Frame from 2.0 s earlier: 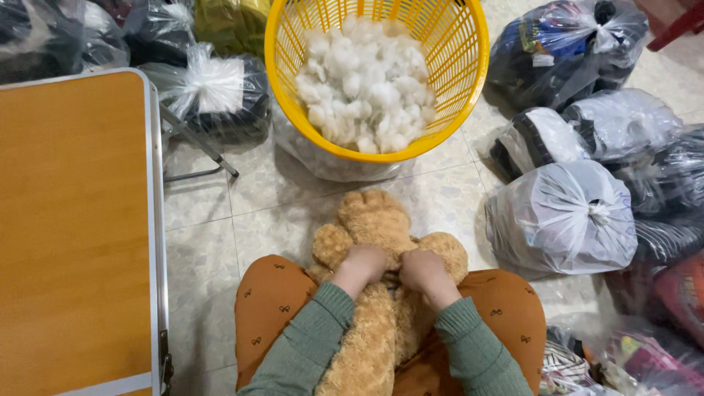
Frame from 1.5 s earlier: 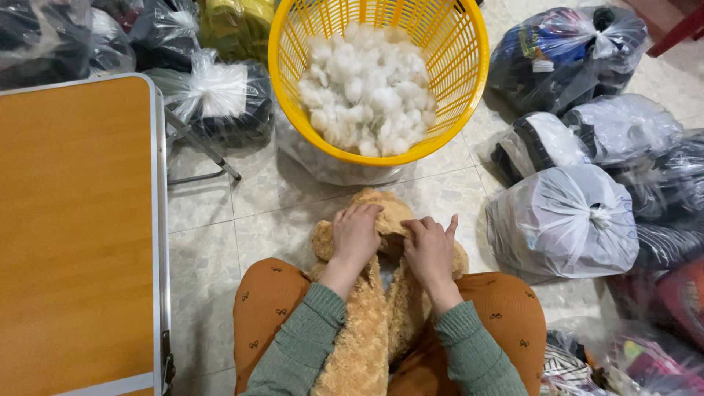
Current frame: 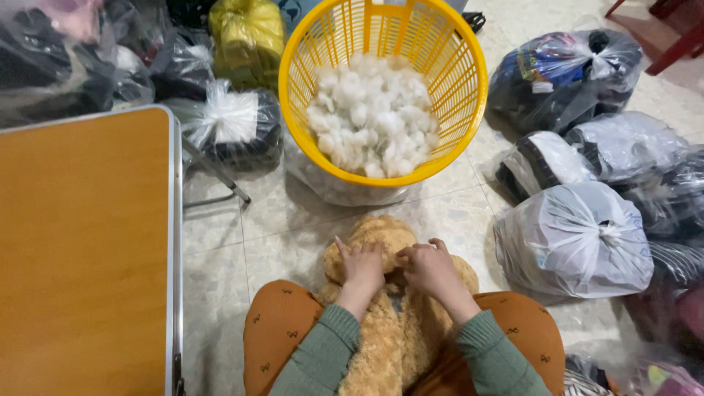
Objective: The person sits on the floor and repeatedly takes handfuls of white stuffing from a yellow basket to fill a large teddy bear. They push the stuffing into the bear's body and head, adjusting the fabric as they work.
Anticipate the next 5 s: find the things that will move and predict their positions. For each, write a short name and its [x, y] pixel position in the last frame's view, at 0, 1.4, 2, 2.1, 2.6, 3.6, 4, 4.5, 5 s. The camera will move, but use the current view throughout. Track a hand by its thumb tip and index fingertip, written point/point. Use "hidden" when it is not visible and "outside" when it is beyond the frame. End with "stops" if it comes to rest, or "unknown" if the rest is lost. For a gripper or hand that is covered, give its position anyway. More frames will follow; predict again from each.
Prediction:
tan plush teddy bear: [387, 308] [410, 272] [422, 264] [422, 264] [410, 288] [415, 298] [413, 300] [410, 293] [416, 291]
small handful of white stuffing: hidden hidden [394, 145] [396, 141] [403, 162] [421, 266] [410, 248] [414, 266] [407, 264]
left hand: [374, 268]/[376, 239] [408, 168]/[402, 143] [405, 166]/[398, 153] [408, 155]/[401, 146] [396, 174]/[391, 161] [418, 281]/[425, 274] [410, 274]/[418, 259] [413, 273]/[406, 260] [392, 243]/[400, 216]
right hand: [406, 267]/[398, 259] [409, 264]/[407, 263] [397, 268]/[396, 263] [399, 267]/[398, 262] [420, 264]/[415, 254] [428, 259]/[422, 240] [422, 259]/[420, 233] [426, 263]/[423, 251] [422, 254]/[424, 247]

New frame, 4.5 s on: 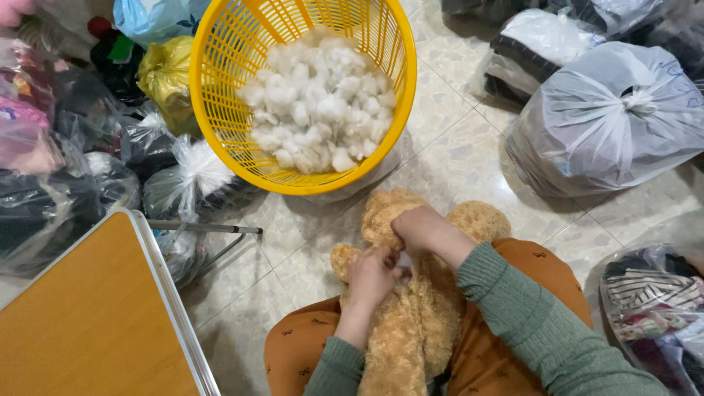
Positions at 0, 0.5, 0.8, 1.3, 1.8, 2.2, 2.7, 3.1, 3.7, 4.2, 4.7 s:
left hand: [403, 269]/[393, 258] [370, 250]/[366, 220] [394, 272]/[376, 216] [380, 261]/[377, 222] [393, 256]/[392, 241] [368, 247]/[367, 215] [383, 250]/[382, 215] [373, 244]/[372, 219] [369, 233]/[375, 224] [373, 237]/[374, 231] [374, 247]/[377, 229]
right hand: [412, 255]/[406, 242] [399, 252]/[398, 245] [400, 253]/[400, 247] [405, 249]/[403, 243] [409, 248]/[405, 247] [398, 254]/[398, 244] [405, 254]/[405, 248] [393, 246]/[390, 243] [397, 250]/[390, 245] [389, 257]/[387, 252] [411, 259]/[415, 254]

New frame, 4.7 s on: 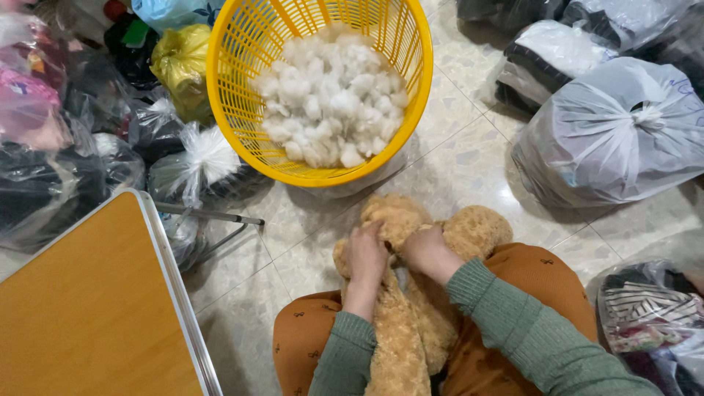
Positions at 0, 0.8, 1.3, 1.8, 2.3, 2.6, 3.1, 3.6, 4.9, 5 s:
tan plush teddy bear: [409, 290] [409, 291] [405, 290] [405, 285] [409, 286] [410, 291] [407, 289] [409, 289] [405, 271] [406, 272]
left hand: [376, 244]/[381, 226] [382, 241]/[382, 225] [370, 277]/[374, 261] [390, 236]/[368, 215] [380, 246]/[391, 216] [374, 236]/[347, 220] [395, 253]/[375, 207] [388, 254]/[375, 216] [351, 186]/[350, 169] [353, 183]/[351, 166]
right hand: [412, 259]/[416, 254] [402, 246]/[406, 246] [406, 286]/[404, 280] [408, 317]/[408, 315] [402, 312]/[401, 304] [410, 301]/[403, 287] [415, 252]/[422, 246] [408, 249]/[417, 244] stops

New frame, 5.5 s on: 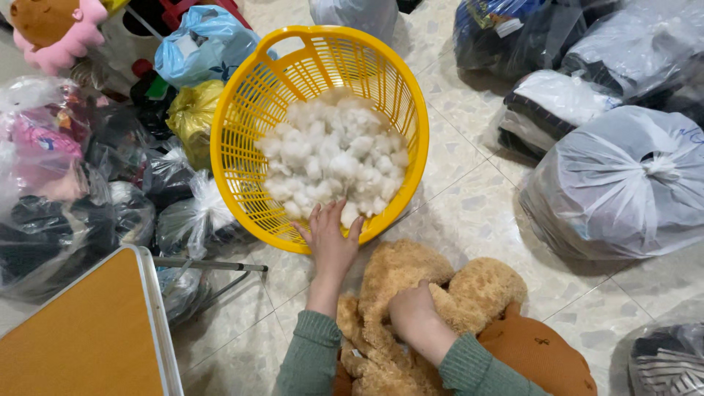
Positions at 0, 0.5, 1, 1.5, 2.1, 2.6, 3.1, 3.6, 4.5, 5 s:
tan plush teddy bear: [407, 332] [418, 307] [424, 298] [424, 300] [408, 344] [407, 361] [410, 359] [406, 363] stops
medium handful of white stuffing: hidden [348, 160] [345, 154] [330, 158] [315, 221] [389, 310] [402, 320] [406, 335] [389, 318] [385, 313]
left hand: [362, 221]/[343, 200] [367, 176]/[323, 150] [357, 165]/[325, 147] [328, 164]/[323, 165] [301, 238]/[299, 236] [385, 329]/[378, 326] [405, 326]/[402, 327] [404, 348]/[408, 331] [394, 327]/[376, 279] [370, 307]/[360, 274]
right hand: [396, 319]/[404, 313] [393, 319]/[398, 317] [390, 328]/[399, 327] [405, 317]/[409, 316] [410, 308]/[416, 306] [422, 311]/[424, 310] [428, 316]/[428, 308] [430, 311]/[430, 308] [398, 321]/[415, 321] [405, 311]/[409, 310]

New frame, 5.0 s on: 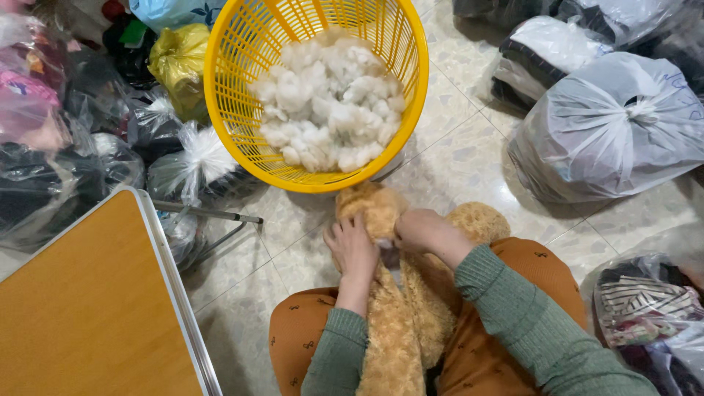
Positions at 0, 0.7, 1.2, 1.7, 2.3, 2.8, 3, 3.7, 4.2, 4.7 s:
tan plush teddy bear: [403, 288] [404, 283] [402, 284] [401, 284] [406, 284] [404, 280] [402, 279] [408, 249] [412, 237] [406, 251]
left hand: [370, 239]/[360, 209] [369, 231]/[368, 212] [385, 253]/[383, 209] [363, 232]/[366, 207] [365, 234]/[366, 199] [382, 223]/[373, 187] [375, 204]/[359, 172] [369, 137]/[341, 107] [360, 128]/[353, 121] [332, 122]/[325, 116]
right hand: [404, 241]/[407, 240] [400, 252]/[406, 243] [413, 251]/[415, 244] [402, 252]/[411, 248] stops

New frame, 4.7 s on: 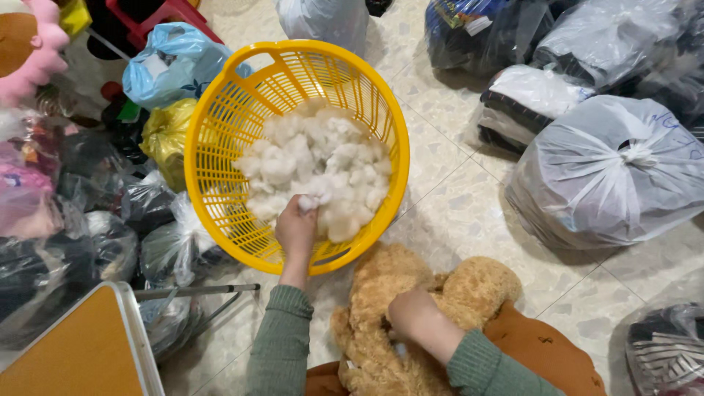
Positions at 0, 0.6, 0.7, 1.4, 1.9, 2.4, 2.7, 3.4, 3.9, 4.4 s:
tan plush teddy bear: [403, 332] [396, 377] [395, 379] [403, 373] [402, 377] [402, 380] [399, 381] [403, 380] [406, 379] [401, 383]
large handful of white stuffing: [328, 198] [342, 345] [362, 365] [409, 361] [412, 380] [414, 380] [409, 382] [398, 357] [391, 351] [395, 350]
left hand: [315, 206]/[308, 200] [320, 336]/[313, 333] [347, 349]/[343, 342] [392, 337]/[391, 321] [384, 350]/[378, 315] [375, 321]/[379, 323] [381, 338]/[377, 313] [381, 330]/[382, 325] [376, 326]/[370, 300] [397, 371]/[387, 341]
right hand: [396, 335]/[407, 322] [409, 328]/[413, 321] [410, 328]/[414, 323] [412, 324]/[417, 319] [415, 325]/[420, 322] [408, 327]/[414, 324] [417, 327]/[420, 326] [408, 329]/[415, 324] [401, 332]/[413, 329] [410, 331]/[414, 325]

